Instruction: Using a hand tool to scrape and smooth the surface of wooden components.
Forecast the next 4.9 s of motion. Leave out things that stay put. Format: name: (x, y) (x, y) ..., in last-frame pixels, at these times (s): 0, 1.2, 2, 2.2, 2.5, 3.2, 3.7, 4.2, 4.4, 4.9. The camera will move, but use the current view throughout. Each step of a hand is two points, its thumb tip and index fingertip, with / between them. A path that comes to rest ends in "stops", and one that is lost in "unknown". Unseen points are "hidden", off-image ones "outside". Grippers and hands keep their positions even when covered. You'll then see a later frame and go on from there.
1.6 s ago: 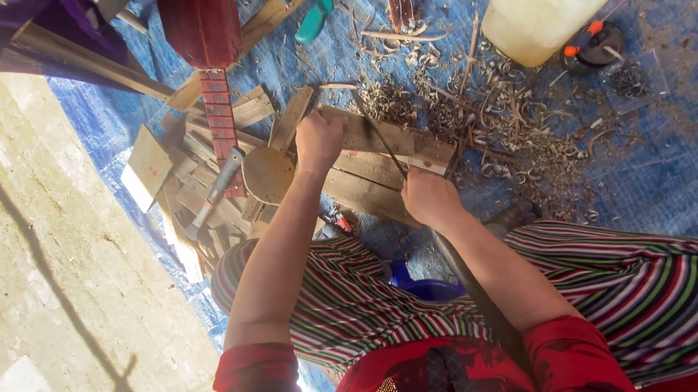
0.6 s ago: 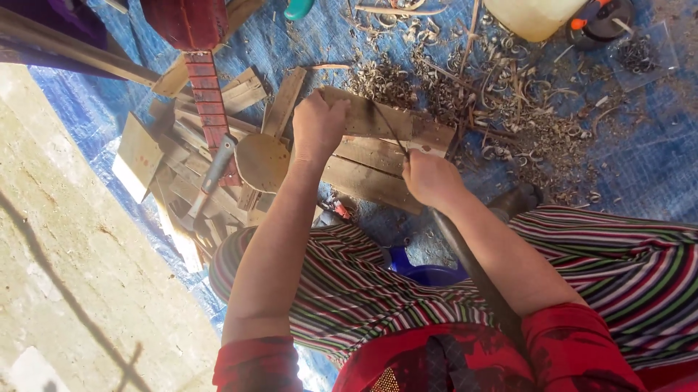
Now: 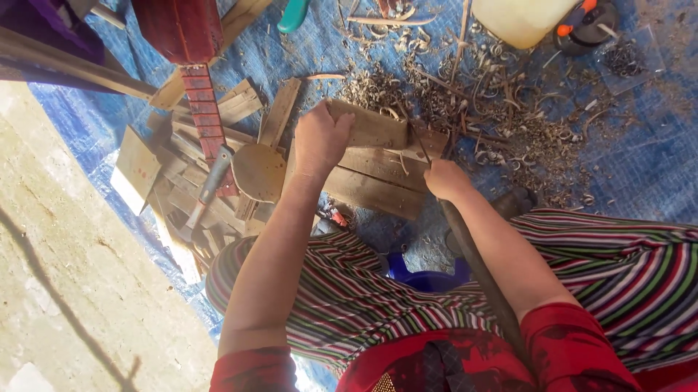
short flat wooden slat: (365, 126) (369, 127) (366, 132) (368, 131) (366, 136) (374, 128) (372, 131) (373, 138) (370, 127) (364, 122)
long-handled machete knife: (426, 159) (399, 160) (424, 162) (412, 158) (415, 163) (424, 156) (424, 154) (434, 163) (425, 151) (409, 149)
left hand: (349, 118)/(333, 116) (349, 120)/(331, 117) (347, 125)/(330, 120) (349, 128)/(336, 119) (349, 129)/(336, 119) (360, 132)/(352, 128) (356, 131)/(342, 127) (354, 131)/(337, 134) (359, 130)/(340, 133) (354, 126)/(336, 127)
right hand: (426, 171)/(433, 174) (404, 168)/(414, 174) (418, 173)/(412, 178) (410, 173)/(419, 167) (419, 168)/(424, 174) (424, 168)/(431, 170) (422, 169)/(424, 170) (428, 170)/(438, 172) (423, 155)/(428, 166) (406, 168)/(419, 176)

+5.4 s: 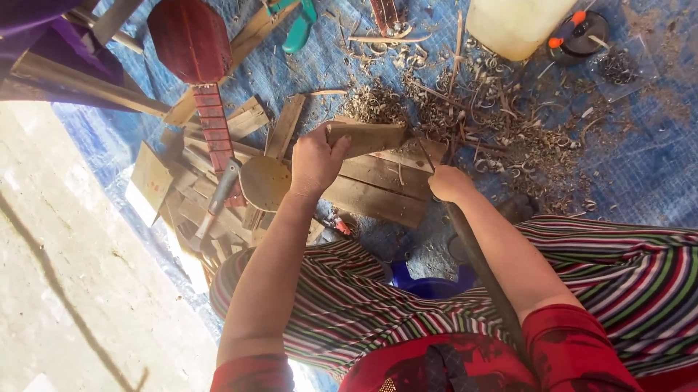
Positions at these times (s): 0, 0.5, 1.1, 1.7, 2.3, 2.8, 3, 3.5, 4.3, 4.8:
long-handled machete knife: (431, 164) (435, 170) (428, 177) (414, 182) (399, 183) (402, 182) (423, 175) (420, 172) (422, 174) (404, 175)
left hand: (348, 140)/(334, 134) (347, 155)/(346, 142) (323, 147)/(334, 133) (325, 141)/(332, 130) (328, 140)/(332, 128) (324, 137)/(329, 129) (325, 138)/(327, 130) (333, 143)/(332, 135) (350, 148)/(343, 142) (350, 144)/(339, 139)
right hand: (436, 177)/(441, 182) (432, 183)/(441, 175) (424, 194)/(431, 198) (413, 193)/(416, 197) (400, 196)/(403, 196) (402, 191)/(406, 197) (423, 183)/(427, 190) (424, 181)/(430, 180) (424, 180)/(432, 188) (410, 189)/(412, 178)

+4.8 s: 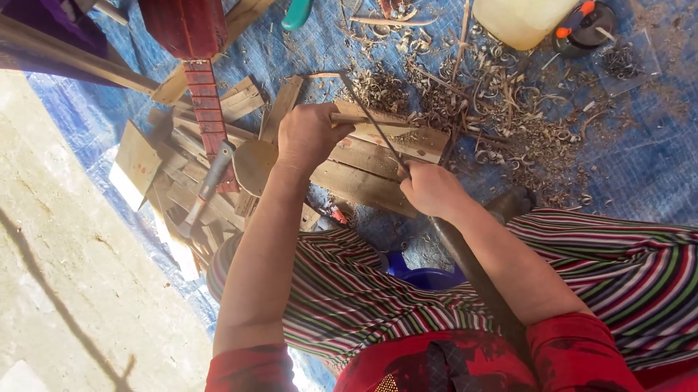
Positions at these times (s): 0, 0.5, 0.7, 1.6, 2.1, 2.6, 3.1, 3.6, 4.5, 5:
short flat wooden slat: (369, 121) (369, 121) (368, 119) (371, 122) (367, 121) (369, 127) (363, 130) (360, 133) (340, 112) (338, 135)
long-handled machete knife: (402, 166) (419, 162) (412, 159) (407, 163) (430, 154) (405, 158) (416, 153) (419, 157) (446, 193) (467, 142)
left hand: (349, 131)/(337, 125) (349, 129)/(336, 126) (349, 130)/(334, 126) (349, 132)/(337, 123) (346, 126)/(330, 123) (352, 127)/(347, 121) (346, 123)/(333, 120) (336, 120)/(324, 118) (301, 99)/(293, 94) (314, 117)/(311, 116)
right hand: (409, 179)/(410, 168) (416, 176)/(418, 191) (420, 172)/(423, 176) (414, 175)/(420, 170) (432, 165)/(439, 169) (412, 173)/(418, 172) (421, 159)/(428, 168) (420, 160)/(428, 172) (444, 216)/(454, 200) (444, 179)/(443, 145)

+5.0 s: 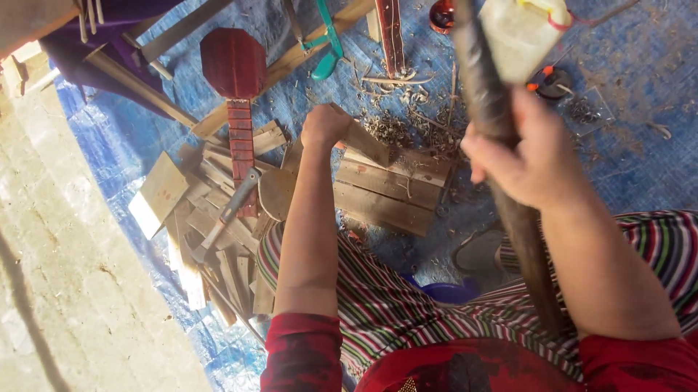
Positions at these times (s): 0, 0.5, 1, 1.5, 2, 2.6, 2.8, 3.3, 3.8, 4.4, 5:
short flat wooden slat: (361, 137) (376, 124) (358, 132) (357, 127) (353, 130) (355, 128) (353, 127) (353, 125) (356, 126) (357, 128) (368, 114)
long-handled machete knife: (489, 103) (476, 136) (450, 172) (448, 165) (449, 162) (448, 164) (450, 173) (449, 170) (449, 173) (448, 172) (452, 166)
left hand: (342, 119)/(338, 120) (356, 110)/(341, 110) (335, 117)/(317, 124) (331, 112)/(313, 119) (327, 118)/(307, 119) (323, 117)/(309, 119) (322, 113)/(308, 118) (321, 110)/(308, 116) (324, 110)/(309, 116) (326, 110)/(310, 116) (341, 120)/(350, 109)
right hand: (468, 137)/(469, 106) (467, 158)/(482, 148) (448, 182)/(464, 183) (446, 177)/(461, 177) (444, 172)/(455, 175) (445, 175)/(460, 175) (449, 176)/(465, 184) (446, 175)/(464, 179) (448, 179)/(464, 183) (443, 179)/(462, 181) (449, 170)/(464, 177)

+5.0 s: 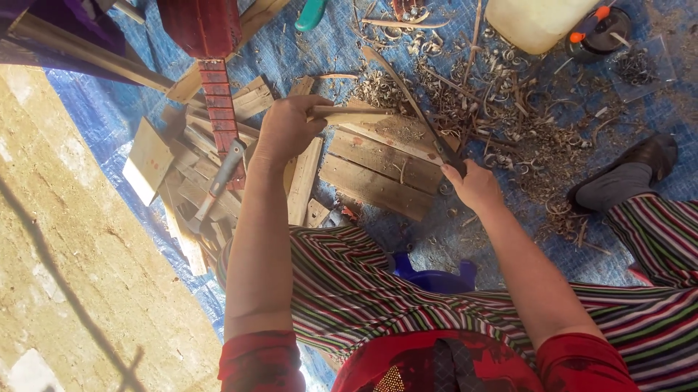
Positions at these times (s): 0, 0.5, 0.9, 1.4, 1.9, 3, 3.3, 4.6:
short flat wooden slat: (349, 112) (349, 111) (345, 107) (342, 109) (344, 109) (355, 112) (359, 112) (363, 118)
long-handled machete knife: (450, 157) (447, 171) (442, 165) (432, 169) (441, 172) (438, 163) (425, 160) (451, 170)
left hand: (318, 120)/(328, 107) (314, 114)/(325, 103) (328, 106)/(317, 102) (330, 99)/(308, 96) (330, 102)/(313, 99) (340, 108)/(325, 108) (343, 110)/(330, 108) (350, 116)/(339, 109)
right hand: (446, 164)/(464, 167) (445, 180)/(464, 179) (435, 174)/(456, 176) (425, 178)/(451, 175) (435, 179)/(456, 179) (430, 173)/(449, 177) (421, 174)/(443, 173) (450, 176)/(466, 182)

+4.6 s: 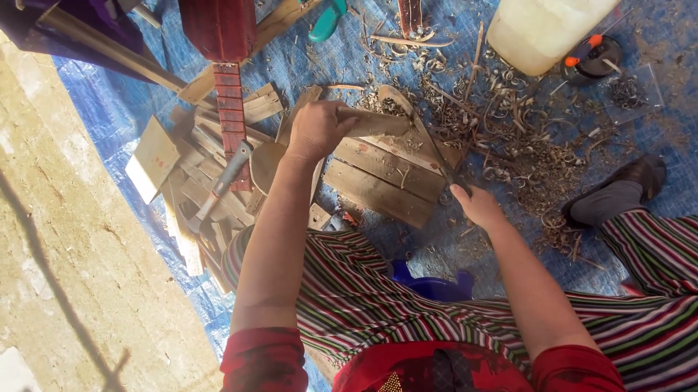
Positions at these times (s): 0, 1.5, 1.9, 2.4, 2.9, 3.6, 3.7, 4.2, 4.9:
short flat wooden slat: (371, 123) (376, 121) (376, 122) (376, 120) (381, 128) (380, 123) (380, 123) (382, 120) (387, 121)
long-handled machete knife: (454, 177) (457, 174) (497, 145) (469, 146) (467, 172) (466, 146) (480, 146) (484, 150) (475, 169)
left hand: (358, 120)/(347, 114) (362, 125)/(353, 118) (363, 119)/(350, 119) (363, 125)/(351, 121) (370, 126)/(354, 124) (372, 123)/(354, 123) (373, 122)/(354, 121) (371, 121)/(354, 121) (377, 125)/(357, 126)
right hand: (452, 183)/(467, 190) (457, 179)/(474, 188) (479, 161)/(478, 167) (462, 158)/(474, 162) (466, 174)/(478, 185) (464, 162)/(471, 168) (469, 161)/(473, 169) (475, 158)/(483, 165) (470, 179)/(485, 189)

